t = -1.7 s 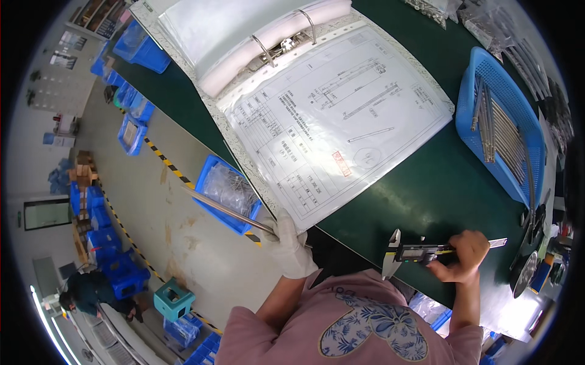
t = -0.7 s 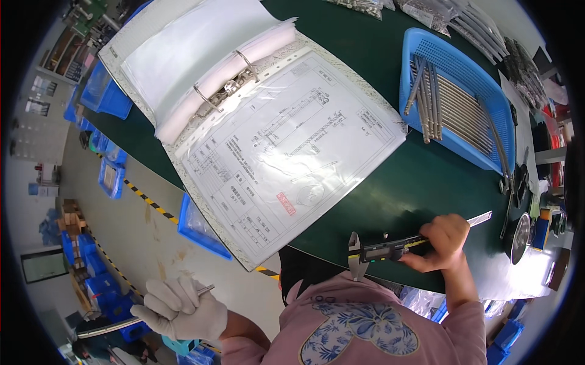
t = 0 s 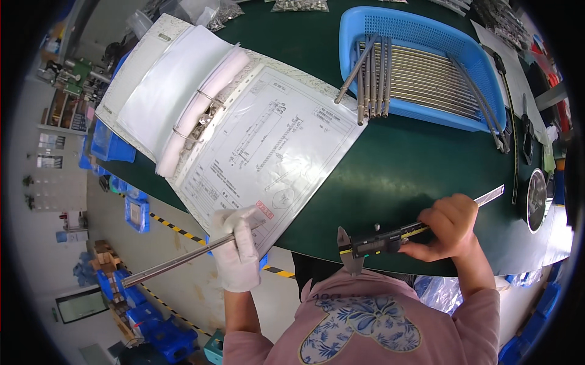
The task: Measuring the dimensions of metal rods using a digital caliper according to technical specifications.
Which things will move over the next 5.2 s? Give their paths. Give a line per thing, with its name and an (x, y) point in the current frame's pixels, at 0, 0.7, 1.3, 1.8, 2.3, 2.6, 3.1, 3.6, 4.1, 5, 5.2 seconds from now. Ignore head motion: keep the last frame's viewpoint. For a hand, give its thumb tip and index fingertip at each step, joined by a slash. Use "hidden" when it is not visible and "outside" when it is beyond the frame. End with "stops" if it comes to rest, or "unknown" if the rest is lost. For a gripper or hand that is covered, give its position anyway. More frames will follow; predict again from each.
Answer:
steel rod with small holes: (194, 255) (287, 206) (300, 210) (301, 210) (303, 209) (303, 209) (303, 210) (301, 210) (298, 211) (302, 206) (303, 206)
short digital caliper: (413, 230) (435, 221) (426, 224) (425, 225) (423, 225) (423, 225) (423, 226) (429, 225) (439, 224) stops
left hand: (237, 222)/(249, 218) (313, 187)/(336, 191) (339, 194)/(356, 194) (341, 197)/(359, 196) (339, 196)/(359, 195) (338, 195)/(358, 196) (340, 197)/(357, 196) (351, 197)/(365, 198) (361, 198)/(372, 198) (365, 195)/(378, 196) (366, 196)/(378, 198)
right hand: (399, 241)/(432, 223) (423, 237)/(451, 214) (414, 241)/(435, 214) stops

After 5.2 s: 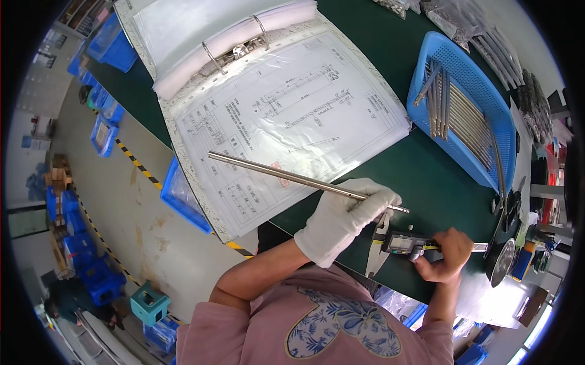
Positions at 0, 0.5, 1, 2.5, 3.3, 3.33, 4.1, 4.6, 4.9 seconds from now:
steel rod with small holes: (313, 182) (313, 186) (314, 187) (317, 179) (349, 198) (350, 197) (359, 213) (370, 202) (382, 200)
short digital caliper: (428, 245) (423, 245) (421, 245) (432, 242) (427, 263) (427, 263) (439, 242) (421, 248) (398, 238)
left hand: (383, 197)/(392, 202) (375, 195)/(384, 198) (371, 195)/(382, 201) (391, 197)/(396, 203) (415, 230)/(417, 233) (415, 229)/(417, 232) (260, 170)/(342, 213) (302, 170)/(355, 206) (320, 178)/(378, 205)
right hand: (410, 253)/(436, 241) (406, 254)/(433, 240) (405, 255)/(432, 240) (416, 252)/(437, 237) (424, 243)/(432, 239) (423, 244)/(432, 239) (439, 223)/(443, 218) (407, 256)/(424, 232) (383, 258)/(402, 229)

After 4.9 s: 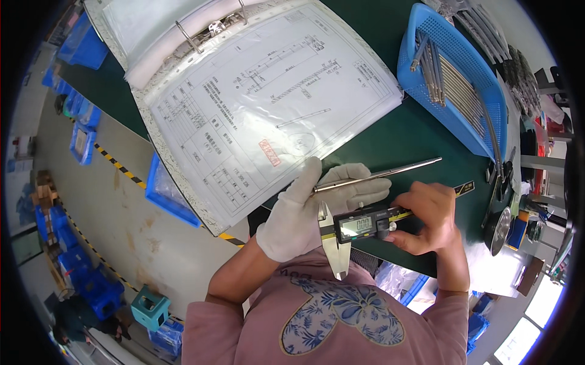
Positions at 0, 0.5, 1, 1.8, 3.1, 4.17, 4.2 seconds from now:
steel rod with small holes: (379, 174) (379, 175) (378, 175) (385, 171) (370, 198) (359, 195) (357, 194)
short digital caliper: (398, 214) (393, 208) (388, 208) (408, 222) (451, 213) (404, 205) (403, 204)
left hand: (311, 156)/(375, 180) (316, 153)/(369, 176) (315, 153)/(364, 177) (322, 162)/(363, 176) (330, 184)/(350, 199) (333, 184)/(348, 187) (331, 181)/(345, 184)
right hand: (384, 235)/(401, 204) (382, 230)/(399, 199) (383, 226)/(394, 197) (388, 238)/(412, 215) (440, 223)/(465, 186) (394, 217)/(417, 175) (393, 213)/(417, 171)

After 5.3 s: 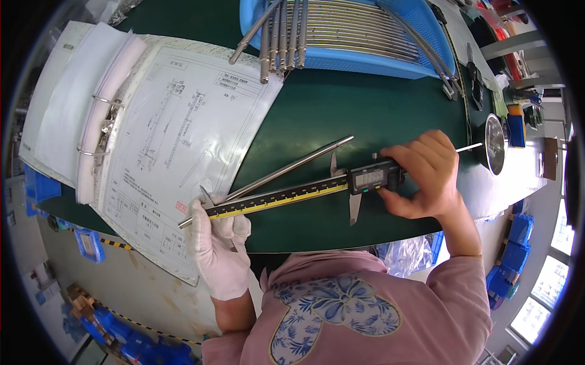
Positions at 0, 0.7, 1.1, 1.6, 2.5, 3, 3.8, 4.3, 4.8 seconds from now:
steel rod with small holes: (267, 179) (270, 177) (267, 176) (267, 175) (306, 186) (297, 143) (266, 174) (266, 167) (271, 164)
short digital caliper: (324, 187) (347, 185) (356, 185) (366, 184) (325, 212) (360, 177) (466, 63) (462, 64) (461, 46)
left hand: (190, 207)/(218, 200) (185, 207)/(209, 199) (182, 207)/(204, 199) (182, 205)/(204, 202) (251, 212)/(288, 207) (219, 201)/(251, 175) (169, 210)/(197, 206) (172, 202)/(201, 203) (184, 206)/(207, 200)
right hand: (387, 184)/(393, 152) (404, 187)/(411, 157) (412, 186)/(419, 158) (411, 187)/(418, 158) (332, 219)/(333, 175) (330, 197)/(334, 145) (453, 26)/(457, 33) (450, 37)/(451, 44) (446, 31)/(452, 37)

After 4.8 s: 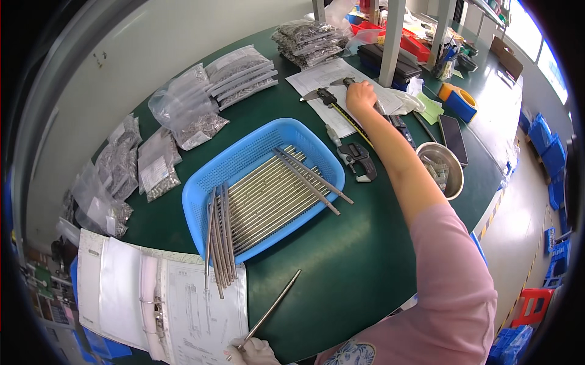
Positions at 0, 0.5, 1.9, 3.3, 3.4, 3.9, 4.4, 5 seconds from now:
steel rod with small holes: (271, 309) (264, 312) (280, 324) (279, 331) (278, 336) (262, 356) (260, 347) (265, 350)
long digital caliper: (356, 127) (351, 122) (262, 325) (249, 351) (252, 351) (267, 349) (281, 272) (251, 300)
left hand: (226, 351)/(240, 344) (231, 348)/(236, 336) (249, 338)/(256, 324) (253, 336)/(273, 334) (249, 340)/(270, 339) (229, 360)/(253, 359) (232, 357)/(237, 345) (231, 355)/(225, 345)
right hand: (347, 92)/(356, 89) (337, 111)/(341, 108) (292, 309)/(313, 280) (305, 305)/(280, 289) (314, 301)/(290, 287) (380, 273)/(381, 240) (388, 252)/(390, 214) (369, 262)/(351, 235)

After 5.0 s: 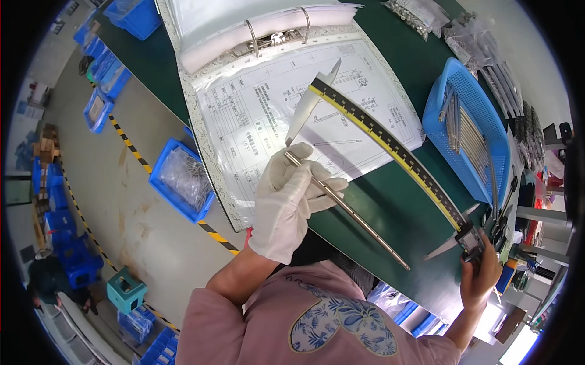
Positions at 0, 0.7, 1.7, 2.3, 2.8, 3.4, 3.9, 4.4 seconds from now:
steel rod with small holes: (351, 211) (350, 208) (329, 206) (322, 211) (321, 211) (319, 210) (329, 208) (328, 214)
long digital caliper: (416, 170) (412, 173) (393, 180) (388, 185) (386, 187) (385, 187) (379, 184) (372, 180)
left hand: (300, 167)/(309, 152) (301, 165)/(306, 149) (266, 152)/(273, 133) (265, 153)/(266, 134) unknown
right hand: (464, 257)/(482, 234) (460, 257)/(474, 228) (451, 253)/(473, 209) (432, 245)/(455, 234) (430, 245)/(453, 236) (426, 243)/(449, 237) (423, 236)/(443, 231) (423, 235)/(443, 230)

